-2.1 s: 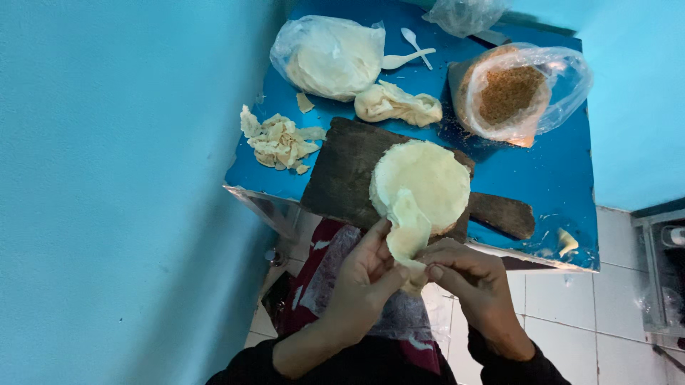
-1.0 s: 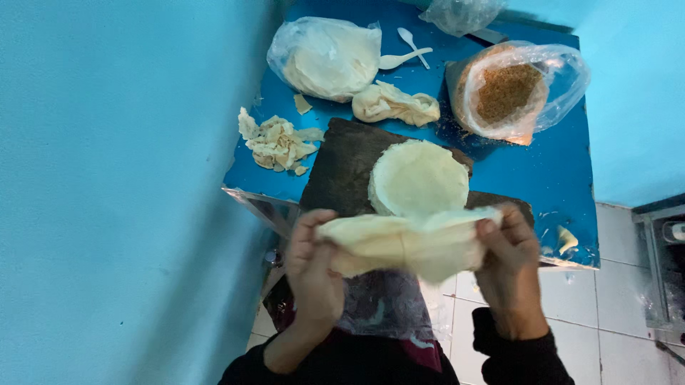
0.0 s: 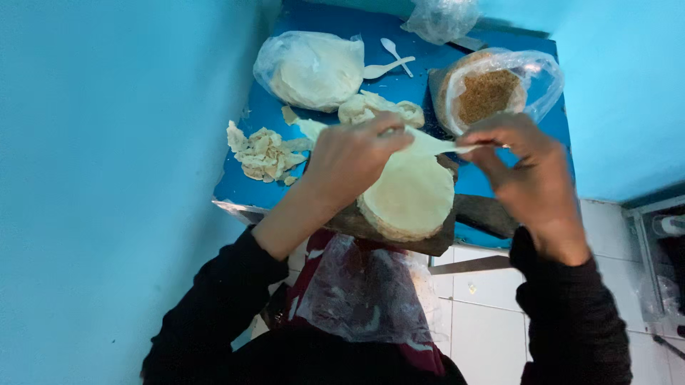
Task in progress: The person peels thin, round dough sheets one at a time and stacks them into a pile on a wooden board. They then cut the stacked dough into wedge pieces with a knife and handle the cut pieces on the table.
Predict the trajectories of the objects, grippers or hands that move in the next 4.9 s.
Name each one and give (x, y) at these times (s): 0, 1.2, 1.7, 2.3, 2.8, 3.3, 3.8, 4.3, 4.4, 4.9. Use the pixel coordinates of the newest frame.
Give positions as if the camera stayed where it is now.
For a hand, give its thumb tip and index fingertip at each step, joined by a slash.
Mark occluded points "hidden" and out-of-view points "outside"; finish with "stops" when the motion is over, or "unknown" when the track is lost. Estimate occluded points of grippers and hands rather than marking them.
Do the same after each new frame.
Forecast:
bunch of thin dough sheets: (312, 130) (373, 282) (389, 260) (387, 251) (388, 252) (395, 261) (397, 263) (401, 276) (400, 274) (386, 277)
thin round dough sheet: (430, 143) (404, 185) stops
left hand: (385, 154)/(398, 149) (385, 225)/(387, 208) (375, 256)/(392, 252) (382, 280)/(397, 242) (377, 269)/(393, 256) (400, 297)/(400, 254) (382, 284)/(388, 244) (383, 278)/(381, 237) (379, 276)/(378, 238) (347, 263)/(350, 246)
right hand: (463, 162)/(461, 149) (385, 287)/(388, 246) (428, 242)/(438, 220) (396, 296)/(407, 269) (406, 298)/(403, 282) (416, 287)/(409, 276) (396, 306)/(406, 288) (438, 274)/(434, 261) (440, 266)/(434, 254) (440, 257)/(438, 250)

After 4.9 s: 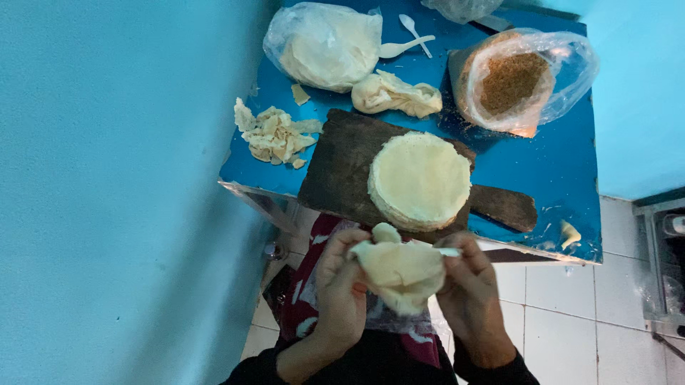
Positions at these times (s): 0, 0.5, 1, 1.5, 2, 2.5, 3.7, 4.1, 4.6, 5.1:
bunch of thin dough sheets: (397, 271) (367, 284) (340, 302) (330, 218) (319, 132) (334, 174) (350, 217) (354, 260) (421, 234) (422, 232)
thin round dough sheet: hidden (463, 278) (430, 266) (434, 264) (470, 152) (433, 166) (426, 174) stops
left hand: (357, 254)/(360, 237) (396, 309)/(387, 241) (420, 285)/(429, 245) (434, 282)/(423, 257) (408, 155)/(414, 149) (378, 194)/(380, 189) (390, 155)/(391, 148) (404, 183)/(415, 174) (399, 245)/(409, 228) (409, 251)/(415, 214)
right hand: (455, 253)/(452, 246) (462, 268)/(462, 258) (444, 274)/(437, 265) (444, 272)/(440, 265) (509, 166)/(507, 154) (451, 211)/(449, 201) (464, 163)/(470, 154) (411, 237)/(417, 193) (463, 214)/(467, 200) (438, 255)/(436, 243)

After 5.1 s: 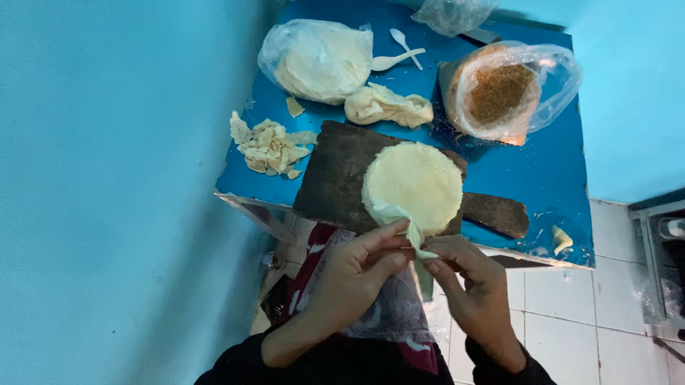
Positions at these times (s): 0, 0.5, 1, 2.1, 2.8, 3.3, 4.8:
bunch of thin dough sheets: (413, 240) (412, 258) (409, 262) (363, 255) (337, 306) (318, 146) (398, 284)
thin round dough sheet: hidden hidden hidden (468, 264) (426, 278) (431, 127) (414, 186)
left hand: (400, 259)/(406, 222) (404, 262)/(409, 241) (404, 263)/(406, 243) (311, 248)/(319, 239) (389, 281)/(394, 278) (396, 165)/(401, 161) (397, 286)/(401, 261)
right hand: (429, 263)/(428, 251) (429, 269)/(420, 258) (435, 257)/(426, 237) (535, 253)/(520, 238) (451, 272)/(448, 267) (467, 170)/(469, 160) (428, 280)/(436, 268)

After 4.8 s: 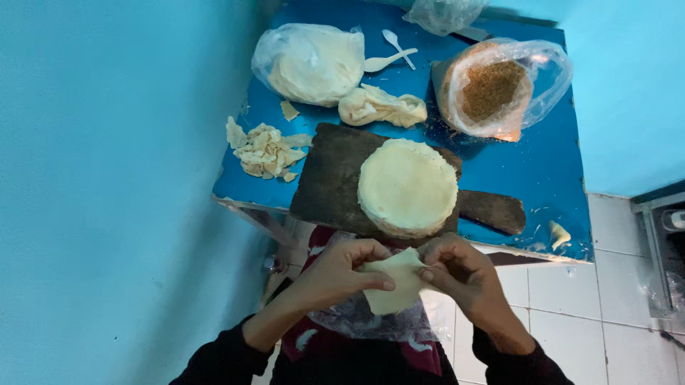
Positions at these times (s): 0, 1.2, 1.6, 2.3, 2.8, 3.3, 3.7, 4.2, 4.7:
stack of round dough sheets: (408, 187) (408, 187) (410, 186) (408, 188) (407, 186) (382, 184) (384, 182) (393, 191) (393, 191)
bunch of thin dough sheets: (394, 281) (408, 182) hidden hidden hidden hidden hidden hidden hidden
long kitchen knife: (471, 35) (471, 35) (471, 35) (471, 35) (471, 35) (471, 35) (471, 35) (513, 27) (584, 155)
left hand: (393, 284)/(397, 258) (379, 152)/(379, 139) (390, 189)/(374, 151) (402, 162)/(381, 159) (401, 167)/(392, 147) (362, 157)/(340, 131) (359, 146)/(336, 122) (354, 139)/(335, 118) (361, 173)/(342, 142)
right hand: (425, 277)/(432, 265) (437, 163)/(444, 140) (445, 188)/(456, 161) (435, 197)/(448, 157) (433, 189)/(443, 150) (458, 159)/(457, 129) (530, 13)/outside (522, 39)/(541, 27) (559, 237)/(551, 236)

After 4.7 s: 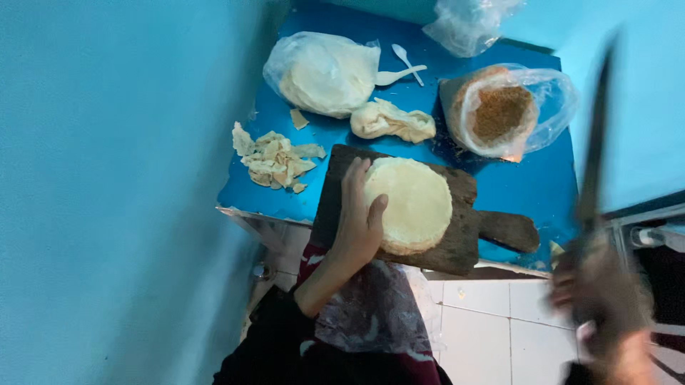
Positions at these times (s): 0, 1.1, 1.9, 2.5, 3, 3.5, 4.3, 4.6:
stack of round dough sheets: (406, 205) (406, 205) (406, 205) (406, 205) (399, 210) (397, 209) stops
long kitchen knife: (592, 182) (406, 242) (404, 228) (404, 234) (404, 225) (403, 218) (400, 219) (401, 226)
left hand: (384, 194)/(365, 161) (402, 240)/(401, 206) (403, 243)/(399, 209) (401, 238)/(397, 197) (399, 223)/(396, 186) (401, 229)/(394, 190) (394, 233)/(390, 192) (394, 227)/(391, 186)
right hand: (571, 261)/(561, 259) (401, 296)/(403, 276) (390, 298)/(419, 242) (387, 298)/(419, 242) (389, 291)/(418, 240) (394, 278)/(418, 222) (400, 275)/(418, 222) (402, 287)/(419, 229)

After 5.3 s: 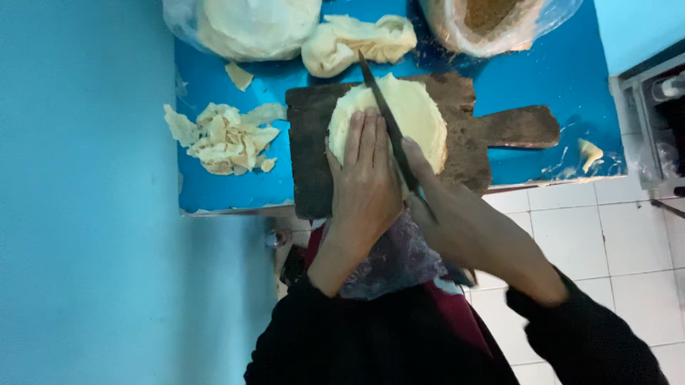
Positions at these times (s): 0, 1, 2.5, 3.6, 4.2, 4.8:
stack of round dough sheets: (387, 130) (387, 128) (383, 119) (389, 117) (396, 127) (398, 127)
long kitchen knife: (398, 147) (396, 146) (391, 141) (391, 125) (404, 154) (421, 213)
dark wooden cutting board: (404, 143) (402, 139) (396, 127) (405, 133) (410, 138) (415, 137)
left hand: (391, 169)/(377, 121) (392, 161)/(378, 119) (387, 147)/(375, 106) (392, 155)/(381, 114) (398, 157)/(386, 115) (398, 156)/(386, 112)
right hand: (411, 208)/(413, 138) (414, 227)/(417, 156) (409, 225)/(416, 163) (411, 207)/(413, 144) (416, 239)/(425, 171) (431, 288)/(444, 220)

